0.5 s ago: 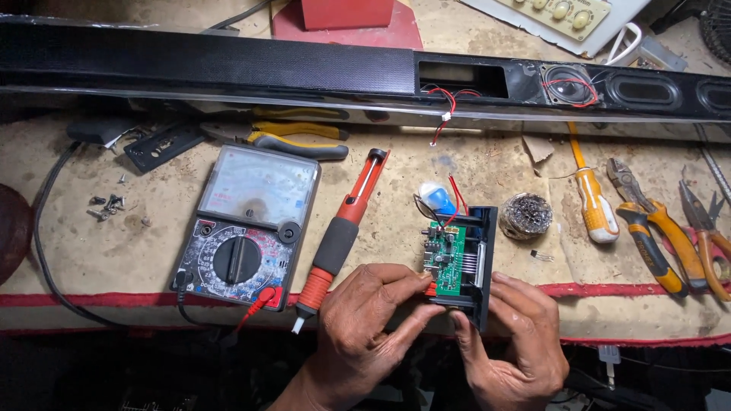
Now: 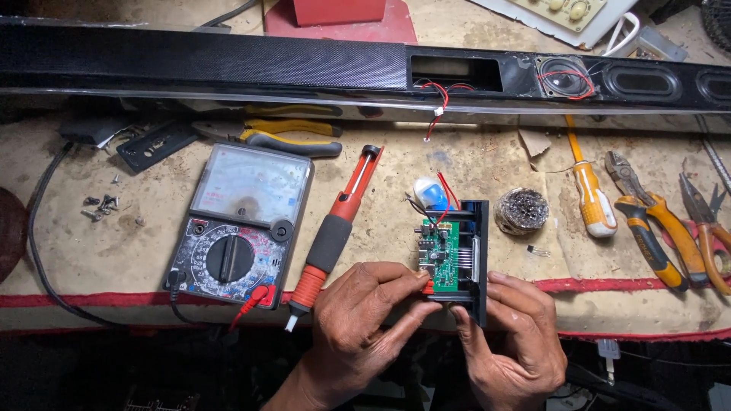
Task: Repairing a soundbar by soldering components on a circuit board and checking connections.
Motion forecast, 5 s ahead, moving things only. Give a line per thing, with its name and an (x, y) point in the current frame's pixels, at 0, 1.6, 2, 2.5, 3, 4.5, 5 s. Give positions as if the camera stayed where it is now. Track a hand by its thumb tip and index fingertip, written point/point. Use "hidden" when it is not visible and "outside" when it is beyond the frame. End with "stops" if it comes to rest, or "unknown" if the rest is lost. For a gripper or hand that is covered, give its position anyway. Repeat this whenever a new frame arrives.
right hand: (460, 302)/(474, 298) (460, 305)/(479, 293) (462, 316)/(497, 298) unknown

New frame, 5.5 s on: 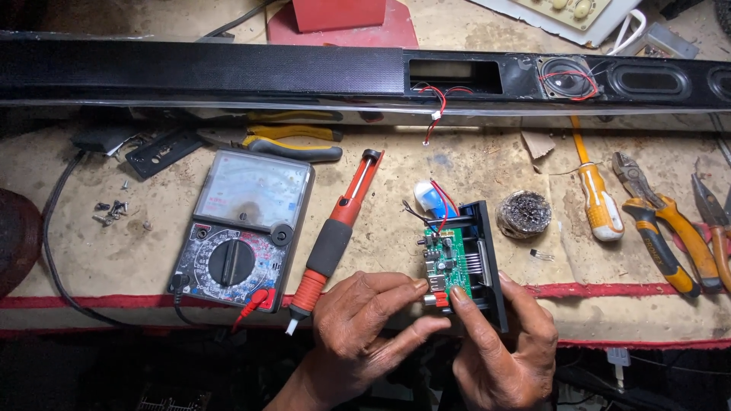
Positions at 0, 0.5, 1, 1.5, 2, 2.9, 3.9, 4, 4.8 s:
green circuit board with black plastic panel: (461, 265) (467, 275) (460, 284) (454, 278) stops
left hand: (446, 323)/(422, 288) (442, 336)/(420, 287) (419, 318)/(413, 288) (411, 293)/(407, 279) (407, 290)/(405, 268) (414, 288)/(406, 271) (407, 283)/(405, 272) stops
right hand: (482, 312)/(462, 295) (479, 315)/(469, 306) (472, 324)/(461, 314) (480, 317)/(458, 309) (489, 320)/(463, 306) (490, 311)/(468, 305) stops

